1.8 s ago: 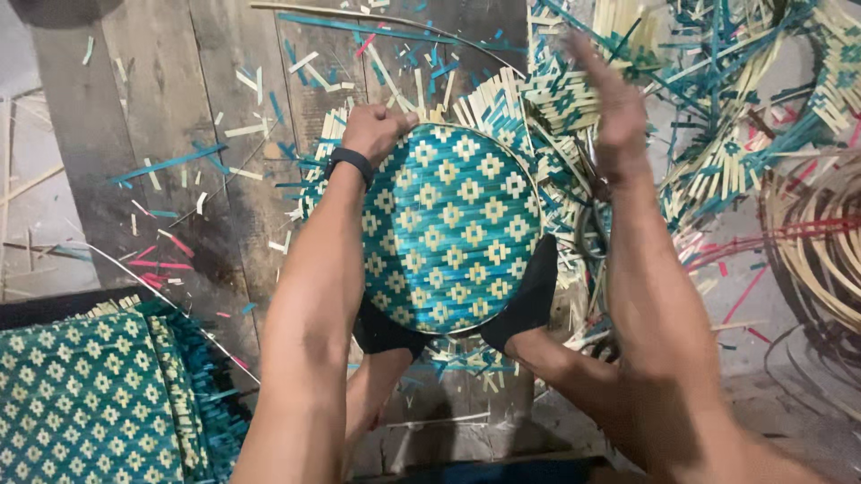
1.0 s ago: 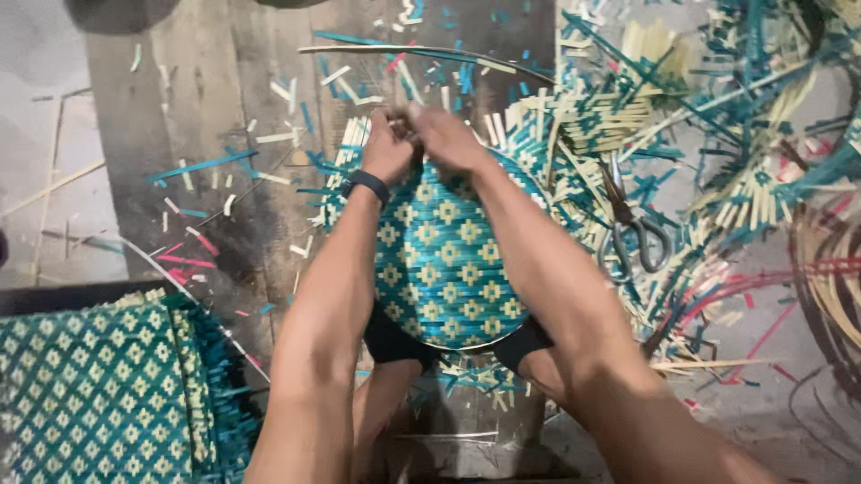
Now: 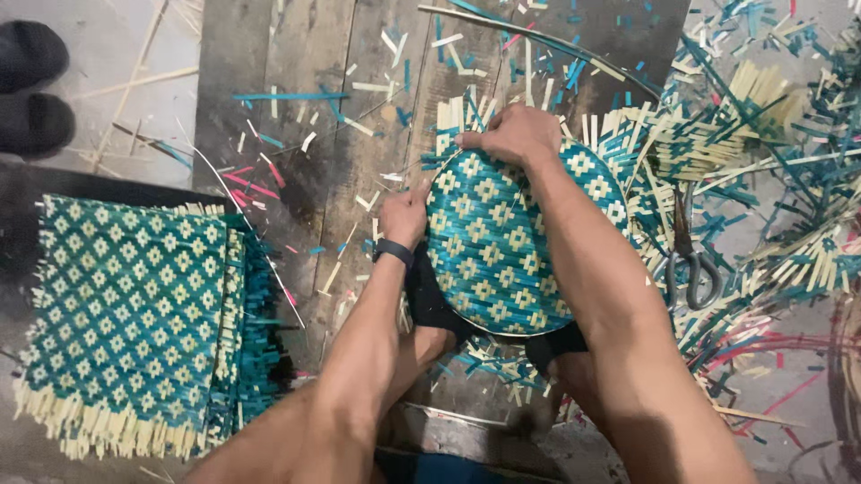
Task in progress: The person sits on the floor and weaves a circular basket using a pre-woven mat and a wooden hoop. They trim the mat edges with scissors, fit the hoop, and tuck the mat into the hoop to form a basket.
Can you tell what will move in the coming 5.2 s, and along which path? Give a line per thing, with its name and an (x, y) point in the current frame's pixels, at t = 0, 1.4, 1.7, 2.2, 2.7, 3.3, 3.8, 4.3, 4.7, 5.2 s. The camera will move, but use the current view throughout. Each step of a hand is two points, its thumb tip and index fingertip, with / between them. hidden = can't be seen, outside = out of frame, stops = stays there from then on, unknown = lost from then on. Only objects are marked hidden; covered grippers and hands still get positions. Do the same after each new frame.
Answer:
teal and cream woven basket mat: (511, 237) (503, 244) (504, 226) (529, 263) (531, 259) (527, 254) (516, 230) (524, 232) (525, 231) (532, 232)
thin bamboo hoop: (525, 235) (503, 244) (502, 231) hidden hidden hidden hidden hidden hidden hidden
round wooden mold: hidden hidden hidden (533, 248) (533, 247) (531, 242) (516, 229) (525, 229) (526, 230) (532, 232)
gray-handled scissors: (686, 253) (686, 253) (686, 253) (686, 253) (686, 253) (672, 258) (642, 227) (623, 255) (640, 269) (628, 247)
left hand: (426, 185)/(422, 203) (415, 198)/(409, 200) (390, 187)/(411, 190) (402, 201)/(417, 200) (498, 292)/(522, 274) (510, 279)/(504, 248) (584, 246)/(539, 188) (575, 272)/(569, 211) (572, 274)/(569, 215) (566, 285)/(574, 222)
right hand: (456, 146)/(492, 144) (610, 276)/(615, 276) (613, 238)/(607, 243) (671, 251)/(636, 238) (558, 229)/(572, 180) (650, 241)/(664, 223) (640, 282)/(663, 267) (633, 289)/(653, 271) (662, 310)/(675, 289) (640, 277)/(653, 276)

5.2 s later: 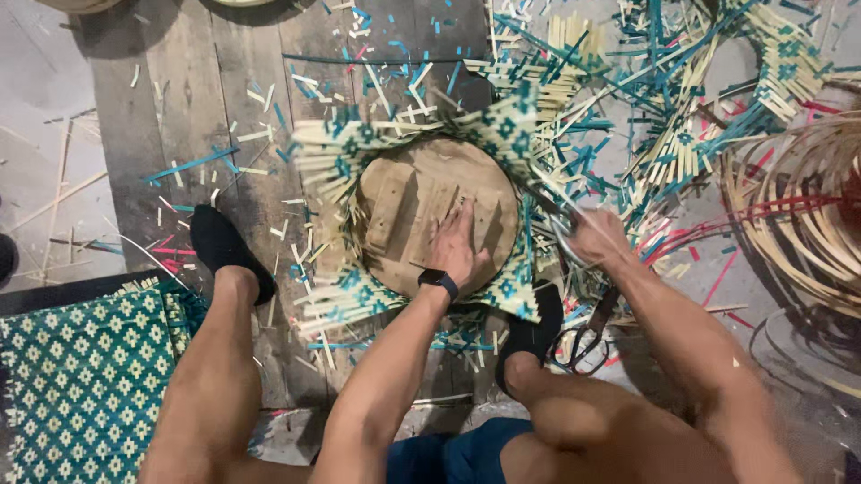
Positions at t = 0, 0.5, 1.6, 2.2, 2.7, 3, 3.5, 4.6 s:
teal and cream woven basket mat: (437, 218) (439, 221) (442, 222) (442, 226) (440, 234) (440, 238) (438, 244) (435, 245)
round wooden mold: (437, 218) (439, 220) (442, 222) (441, 227) (437, 235) (439, 240) stops
gray-handled scissors: (560, 210) (563, 220) (526, 197) (533, 197) (521, 206) (531, 224) (521, 222) (499, 202)
woven mat offcut: hidden hidden (546, 156) (563, 152) (568, 163) (566, 179) (549, 169) (539, 162)
left hand: (486, 255)/(468, 197) (485, 262)/(475, 202) (465, 284)/(483, 227) (446, 292)/(477, 251) (446, 177)/(382, 213) (465, 192)/(393, 207) (478, 207)/(405, 198) (489, 248)/(434, 195)
right hand: (552, 227)/(570, 224) (551, 231)/(564, 224) (537, 200)/(552, 184) (545, 202)/(563, 198) (530, 203)/(546, 200) (537, 212)/(554, 215) (523, 216)/(539, 210) (530, 200)/(534, 189)

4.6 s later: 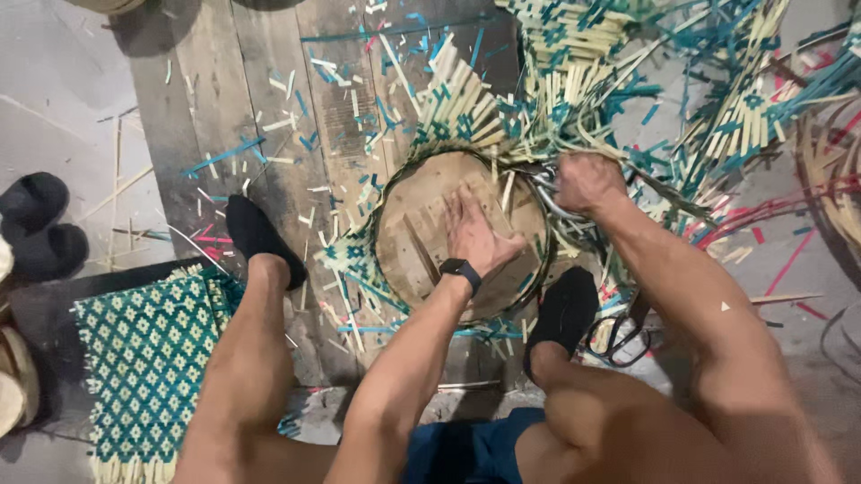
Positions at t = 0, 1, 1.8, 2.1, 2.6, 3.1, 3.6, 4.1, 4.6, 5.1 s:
gray-handled scissors: (542, 176) (552, 185) (527, 175) (555, 182) (547, 184) (561, 186) (574, 204) (571, 202) stops
woven mat offcut: (585, 134) (564, 123) (564, 112) (592, 119) (602, 121) (607, 130) (627, 103) (612, 111) (553, 142) (533, 139)
left hand: (519, 238)/(460, 180) (500, 279)/(492, 203) (469, 293)/(505, 230) (472, 264)/(462, 226) (442, 179)/(387, 215) (470, 191)/(404, 191) (491, 205)/(424, 183) (503, 226)/(445, 181) (508, 237)/(457, 185) (510, 260)/(476, 194)
right hand: (572, 180)/(578, 166) (557, 191)/(582, 179) (550, 178)/(563, 178) (576, 191)/(584, 170) (564, 182)/(580, 179) (564, 197)/(587, 179) (571, 197)/(583, 173) (589, 186)/(583, 166) (579, 187)/(576, 167) (568, 198)/(567, 164)

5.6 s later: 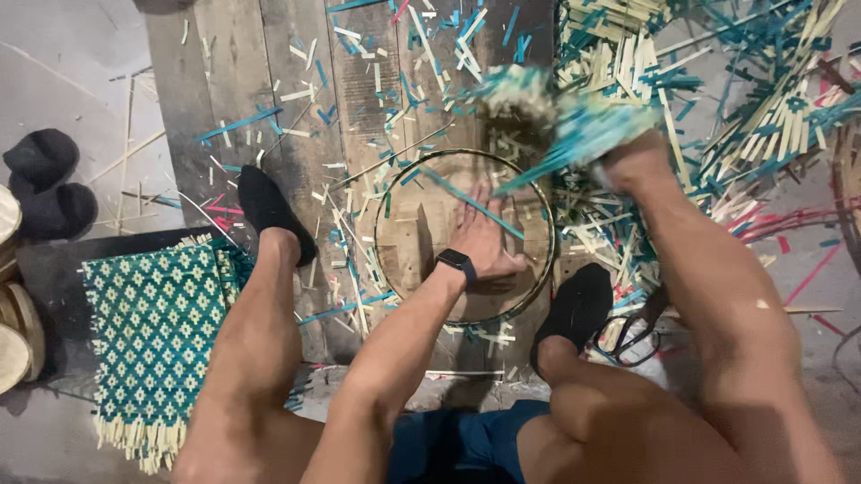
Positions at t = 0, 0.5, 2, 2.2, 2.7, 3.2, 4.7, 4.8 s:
teal and cream woven basket mat: (464, 238) (481, 245) (488, 255) (473, 244) (481, 220) (467, 213) (406, 165) (409, 158)
thin bamboo hoop: (464, 238) (477, 246) (485, 255) (472, 245) (484, 218) (470, 209) (412, 161) (414, 154)
round wooden mold: (464, 238) (479, 247) (491, 257) (472, 246) (482, 220) (470, 210) (510, 324) (512, 330)
gray-handled scissors: (601, 175) (639, 249) (633, 211) stops
woven mat offcut: (572, 124) (645, 136) hidden hidden hidden hidden hidden hidden
left hand: (523, 261)/(499, 193) (511, 249)/(505, 203) (512, 168)/(498, 159) (439, 169)/(426, 170) (406, 195)/(400, 193) (441, 279)/(442, 286) (393, 233)/(405, 234) (412, 225)/(422, 225)
right hand: (595, 154)/(598, 139) (635, 257)/(662, 258) (563, 222)/(571, 223) (561, 238)/(569, 236) (581, 213)/(587, 202) (557, 243)/(564, 246) (624, 290)/(600, 263) (640, 281)/(610, 258)

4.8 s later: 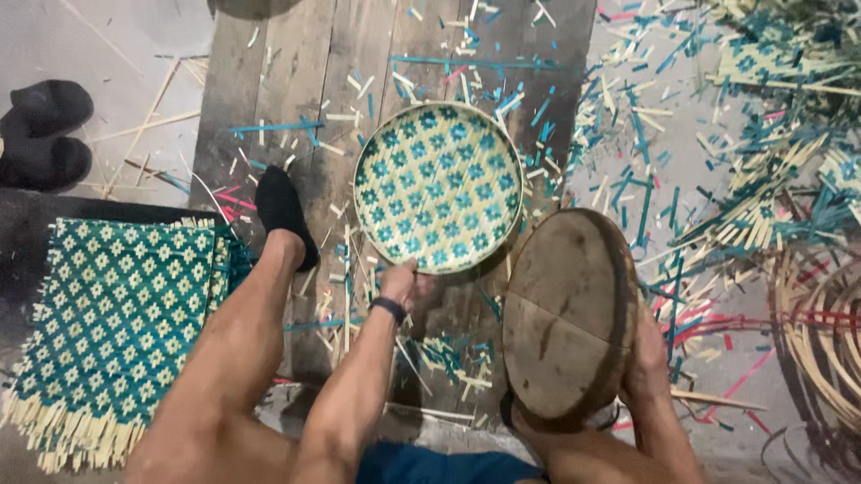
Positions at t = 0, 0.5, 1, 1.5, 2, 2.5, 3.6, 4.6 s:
teal and cream woven basket mat: (439, 187) outside stops
thin bamboo hoop: (439, 187) outside stops
round wooden mold: (570, 317) (548, 263) (485, 243) (447, 236) (447, 236) hidden hidden hidden
square teal and cream woven mat: (118, 333) (118, 333) (118, 333) (112, 323) (324, 159) (462, 197) (473, 207) (487, 211)
left hand: (413, 252)/(421, 254) (374, 196)/(372, 164) (215, 317)/(192, 318) (185, 318)/(184, 323) (259, 252)/(269, 234) (379, 252)/(373, 242) (408, 240)/(394, 192) (459, 307)/(492, 254)
right hand: (638, 316)/(611, 297) (621, 260)/(590, 250) (570, 263)/(555, 250) (527, 295)/(512, 311) (598, 257)/(566, 263) (602, 231)/(609, 226) (559, 240)/(565, 231) (717, 237)/(731, 219)

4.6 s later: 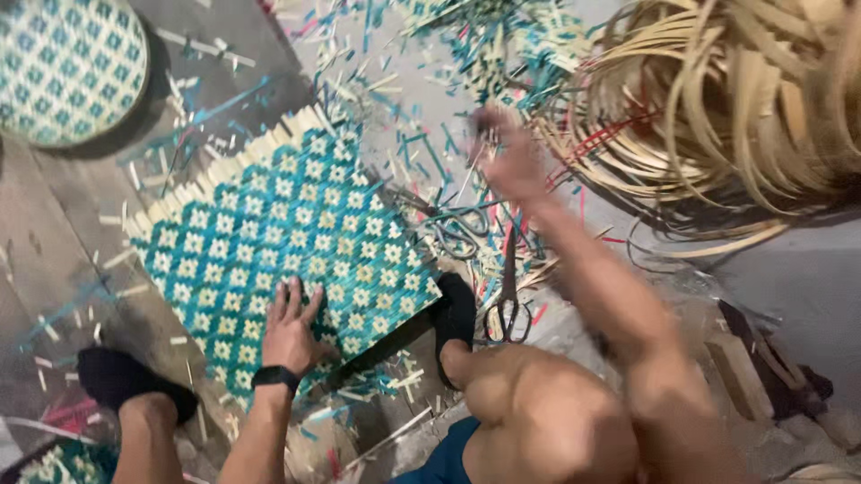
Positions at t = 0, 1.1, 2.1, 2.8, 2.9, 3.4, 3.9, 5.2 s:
bundle of bamboo hoops: hidden hidden (496, 64) (479, 104) stops
thin bamboo hoop: hidden hidden hidden (497, 42) (318, 163) (290, 220) (366, 328) (349, 339)
left hand: (330, 351)/(321, 287) (336, 344)/(322, 280) (331, 348)/(321, 281) (255, 257)/(262, 242) (172, 244)/(214, 226) (110, 315)/(145, 315) (236, 311)/(275, 323) (247, 335)/(290, 341)
right hand: (458, 158)/(458, 139) (734, 103)/(739, 77) (515, 132)/(510, 122) (487, 174)/(490, 170) (452, 241)/(447, 230) (330, 154)/(328, 80) (262, 306)/(305, 244) (279, 332)/(318, 273)

